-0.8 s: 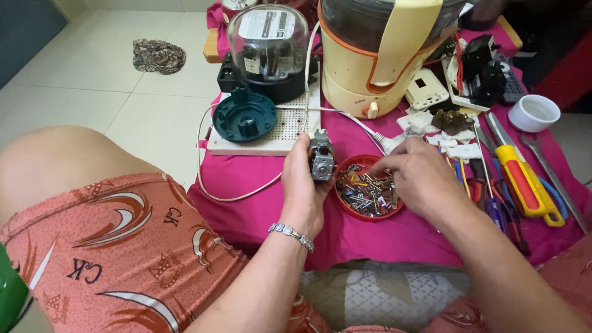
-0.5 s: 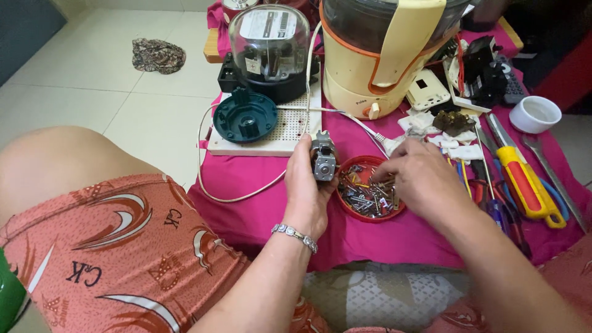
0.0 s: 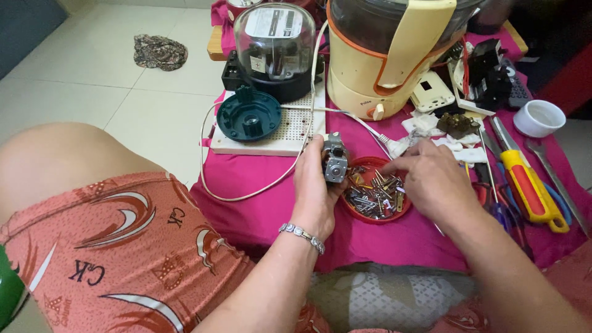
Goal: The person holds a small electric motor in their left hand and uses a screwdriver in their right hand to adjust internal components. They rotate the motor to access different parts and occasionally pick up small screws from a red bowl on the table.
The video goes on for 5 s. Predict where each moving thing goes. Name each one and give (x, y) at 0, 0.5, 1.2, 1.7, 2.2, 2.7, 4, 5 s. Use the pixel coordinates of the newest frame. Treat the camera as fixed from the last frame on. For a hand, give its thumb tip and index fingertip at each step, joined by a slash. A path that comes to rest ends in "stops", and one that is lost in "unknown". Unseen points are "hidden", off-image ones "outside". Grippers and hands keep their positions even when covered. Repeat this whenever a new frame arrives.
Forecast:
small electric motor: (335, 158) (334, 158) (337, 159) (337, 159) (337, 158) (331, 151) (329, 142) (331, 143)
thin metal screwdriver: (437, 228) (437, 228) hidden hidden hidden hidden (431, 211) (419, 171)
left hand: (320, 131)/(326, 144) (322, 128)/(325, 141) (323, 129)/(326, 143) (324, 130)/(326, 143) (324, 129)/(325, 143) (317, 121)/(321, 135) (311, 111)/(333, 134) (300, 110)/(325, 109)
right hand: (419, 174)/(388, 174) (423, 171)/(389, 170) (403, 173)/(380, 170) (379, 166)/(386, 169) (375, 168)/(379, 171) (369, 185)/(371, 184) (429, 205)/(428, 191) (433, 182)/(421, 177)

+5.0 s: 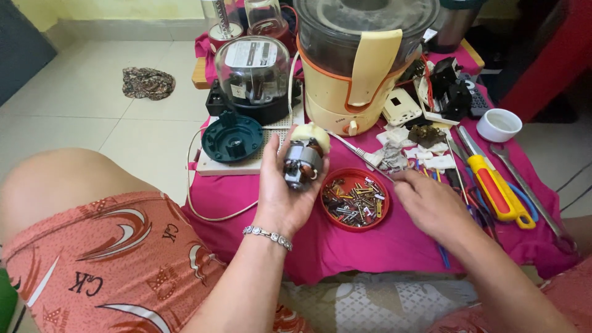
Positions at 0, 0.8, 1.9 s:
small electric motor: (304, 157) (315, 161) (339, 169)
thin metal screwdriver: (388, 178) (380, 163) (360, 156)
left hand: (272, 128)/(298, 126) (301, 136)/(311, 124) (329, 149)/(318, 155)
right hand: (402, 187)/(394, 183) (394, 190)/(393, 188) (363, 145)/(355, 167)

